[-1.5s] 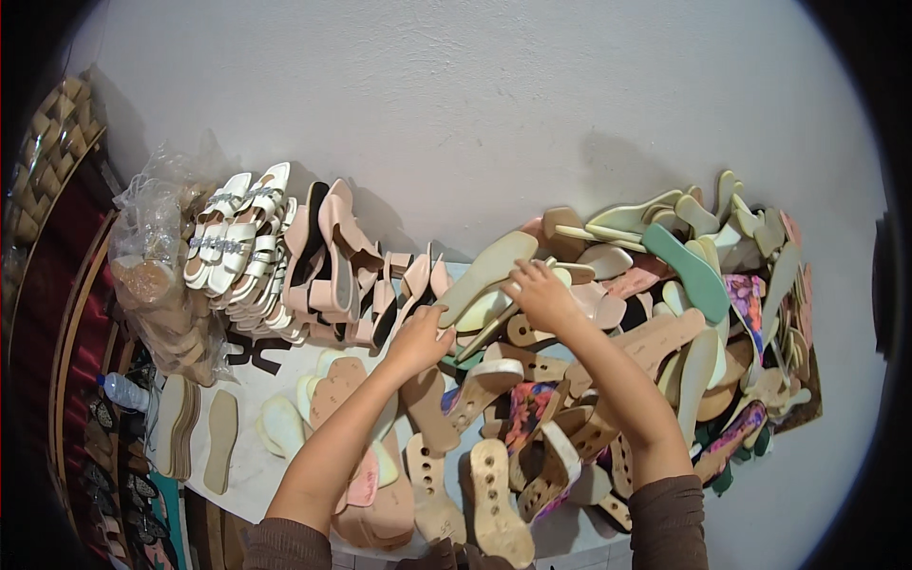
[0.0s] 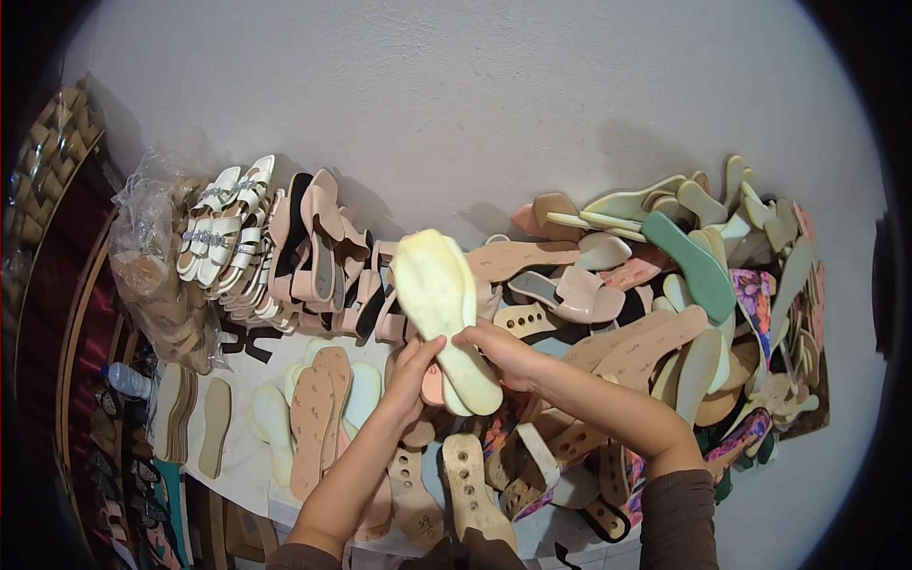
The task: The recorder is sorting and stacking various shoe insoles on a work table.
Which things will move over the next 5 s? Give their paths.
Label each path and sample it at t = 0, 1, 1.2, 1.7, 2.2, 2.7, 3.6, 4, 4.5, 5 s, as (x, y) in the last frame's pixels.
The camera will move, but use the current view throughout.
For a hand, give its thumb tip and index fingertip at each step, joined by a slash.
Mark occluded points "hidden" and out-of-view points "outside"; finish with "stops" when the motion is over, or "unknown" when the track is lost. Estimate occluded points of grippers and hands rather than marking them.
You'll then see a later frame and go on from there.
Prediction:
bunch of cream insoles: (445, 316) (274, 426) (276, 414) (267, 408) (272, 416) stops
bunch of tan insole boards: (638, 346) (638, 346) (638, 346) (638, 346) (638, 346) (638, 346) (624, 343) (615, 279) (456, 381) (335, 417)
left hand: (441, 339)/(445, 328) (291, 428)/(269, 406) (300, 427)/(283, 406) (316, 428)/(302, 398) (324, 428)/(310, 405) (576, 407)/(573, 382) (596, 341)/(586, 327) (584, 316)/(569, 304) (457, 391)/(456, 369) (337, 440)/(332, 414)
right hand: (454, 335)/(442, 331) (294, 451)/(301, 411) (296, 461)/(291, 427) (325, 475)/(325, 447) (438, 501)/(425, 480) (608, 411)/(596, 392) (630, 360)/(628, 308) (624, 313)/(624, 286) (465, 443)/(488, 378) (340, 466)/(361, 417)

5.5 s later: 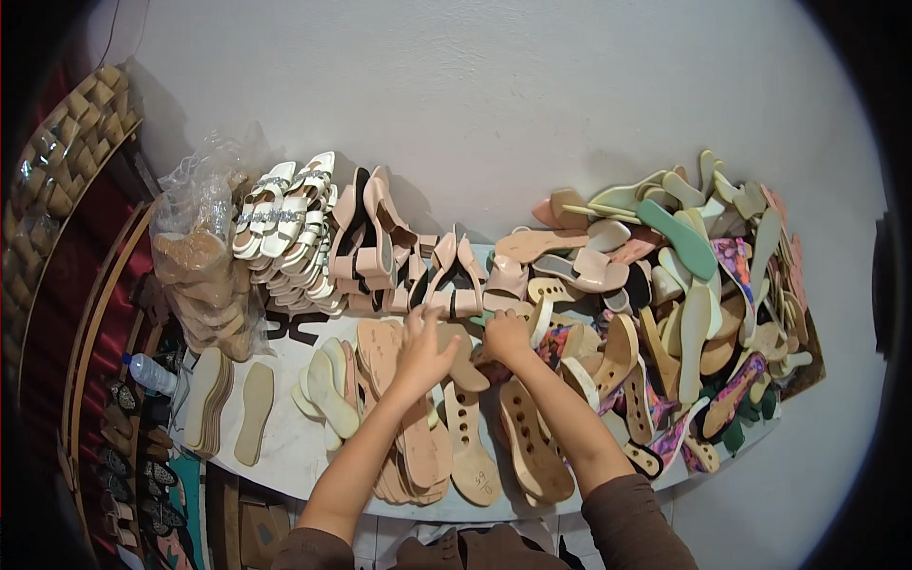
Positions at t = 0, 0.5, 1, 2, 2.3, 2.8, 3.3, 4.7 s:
green insole: (480, 322) (490, 311) (502, 300) (499, 340) (497, 378) (490, 379) (499, 399) (493, 394)
bunch of grey and cream insoles: (712, 197) (712, 197) (712, 197) (712, 197) (712, 197) (712, 197) (712, 197) (735, 203)
left hand: (456, 342)/(436, 309) (464, 318)/(452, 296) (455, 320)/(446, 303) (482, 375)/(486, 355) (481, 417)/(491, 390) (477, 395)/(458, 365) (506, 379)/(487, 347) (730, 221)/(744, 193)
right hand: (484, 334)/(488, 326) (501, 315)/(504, 313) (513, 301)/(515, 296) (542, 292)/(534, 290) (534, 319)/(524, 326) (506, 367)/(514, 342) (543, 363)/(544, 348) (744, 221)/(746, 193)

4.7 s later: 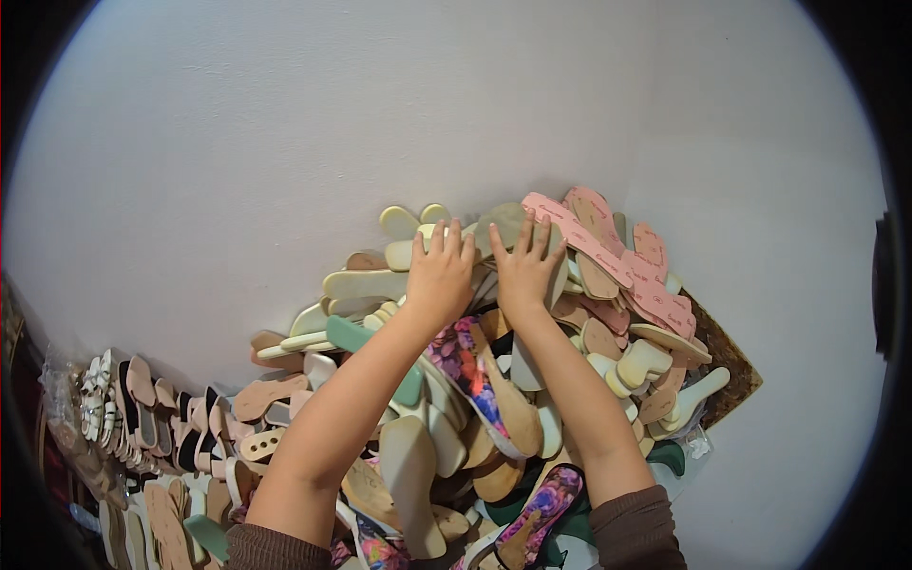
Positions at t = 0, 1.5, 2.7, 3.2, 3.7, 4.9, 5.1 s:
bunch of grey and cream insoles: (477, 249) (291, 262) (262, 472) (241, 489) (230, 491) stops
left hand: (465, 285)/(471, 233) (243, 375)/(197, 312) (209, 494)/(210, 477) (218, 514)/(210, 490) (181, 556)/(170, 542) (168, 566)/(177, 559) outside/(162, 555)
right hand: (510, 263)/(494, 223) (254, 309)/(225, 290) (247, 478)/(242, 424) (230, 500)/(219, 463) (191, 558)/(181, 547) outside/(169, 567) outside

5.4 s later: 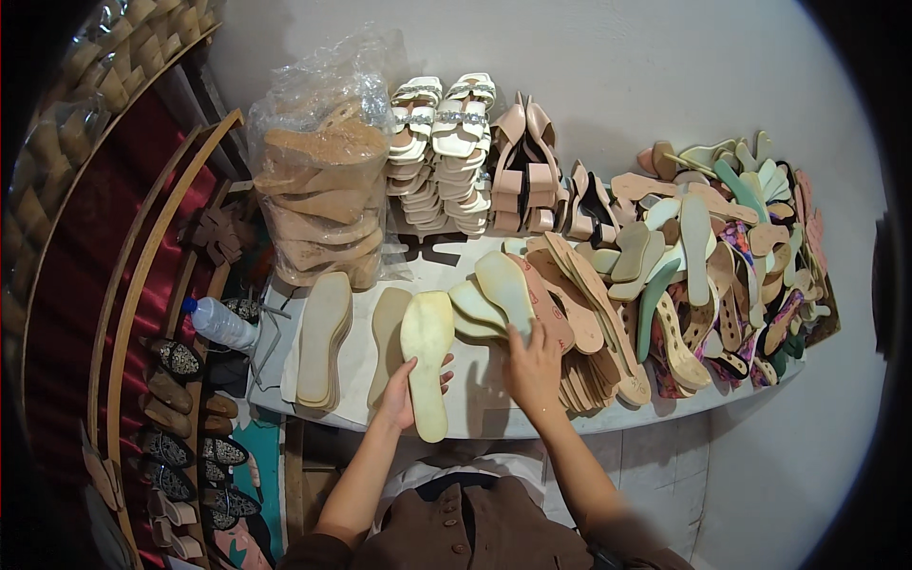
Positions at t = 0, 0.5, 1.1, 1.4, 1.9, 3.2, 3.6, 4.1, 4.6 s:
pale yellow insole: (428, 359) (443, 372) (403, 354) (337, 329) (328, 332) (327, 331) (324, 335) (328, 338) (321, 334)
cream insole with yellowed toe: (507, 296) (521, 296) (516, 314) stops
left hand: (417, 363)/(438, 349) (421, 360)/(455, 362) (382, 346)/(397, 338) (323, 351)/(318, 332) (314, 359)/(306, 338) (315, 354)/(309, 335) (311, 360)/(306, 343) (303, 311)/(312, 306) (303, 306)/(312, 298)
right hand: (510, 359)/(510, 331) (520, 362)/(527, 335) (414, 382)/(423, 351) (345, 355)/(357, 327) (328, 357)/(344, 330) (341, 357)/(337, 342) (338, 364)/(335, 349) (354, 281)/(361, 272) (335, 278)/(358, 266)

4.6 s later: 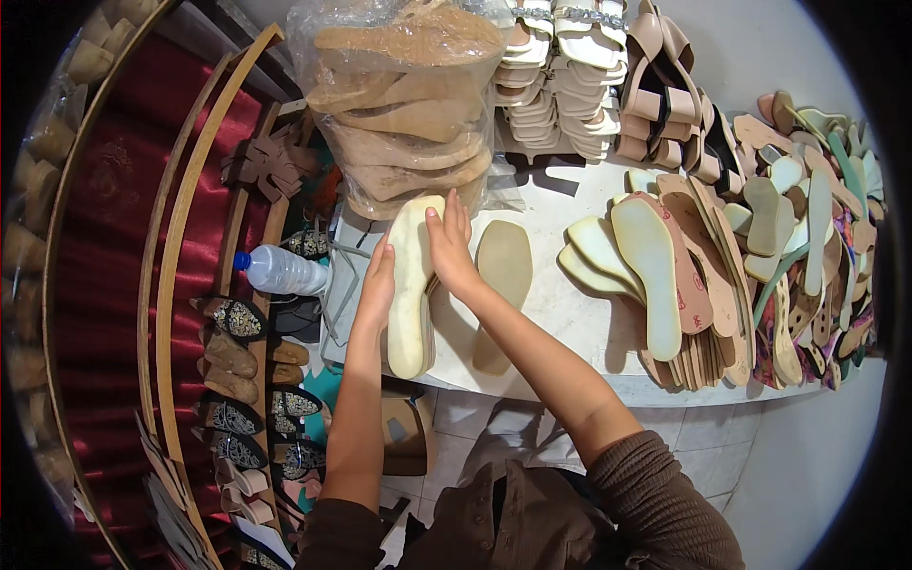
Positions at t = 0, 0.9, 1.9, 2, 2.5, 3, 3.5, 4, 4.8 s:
bunch of cream insoles: (601, 261) (601, 261) (608, 259) (618, 265) (590, 274) (575, 276) (570, 257) (549, 276) (548, 314)
cream insole with yellowed toe: (650, 274) (650, 274) (642, 230) (645, 223) (673, 201) stops
left hand: (387, 245)/(396, 233) (410, 270)/(399, 248) (611, 304)/(601, 283) (614, 296)/(600, 286) (607, 285)/(604, 281) (580, 310)/(576, 299) (564, 288)/(558, 271) (547, 304)/(530, 280) (504, 266)/(546, 270)
right hand: (429, 211)/(455, 192) (426, 266)/(457, 231) (668, 293)/(661, 255) (675, 283)/(670, 244) (665, 281)/(666, 250) (617, 304)/(612, 284) (606, 288)/(596, 271) (561, 309)/(568, 285) (558, 340)/(575, 313)

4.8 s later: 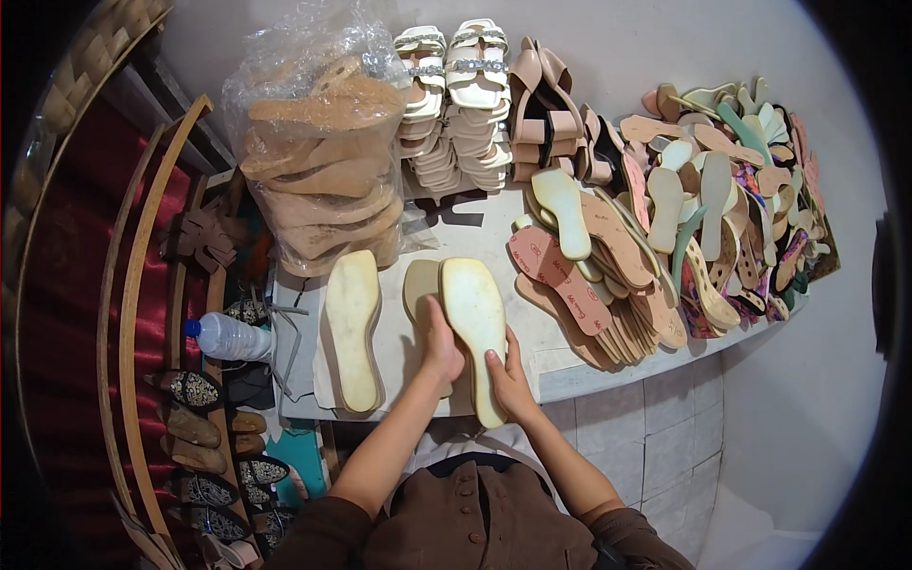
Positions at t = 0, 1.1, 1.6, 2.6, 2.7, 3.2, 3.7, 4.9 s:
bunch of cream insoles: (477, 335) (434, 315) (433, 316) (418, 322) (413, 322) (428, 306) (432, 311) (512, 248)
left hand: (428, 298)/(466, 295) (430, 360)/(414, 342) (434, 357)/(420, 342) (414, 359)/(394, 340) (402, 357)/(392, 340) (434, 359)/(407, 332) (441, 354)/(410, 330) (372, 355)/(335, 324)
right hand: (491, 352)/(501, 326) (453, 331)/(462, 315) (452, 345)/(457, 325) (484, 338)/(473, 329) (488, 339)/(477, 331) (499, 337)/(489, 326) (523, 286)/(532, 261) (424, 311)/(429, 285)

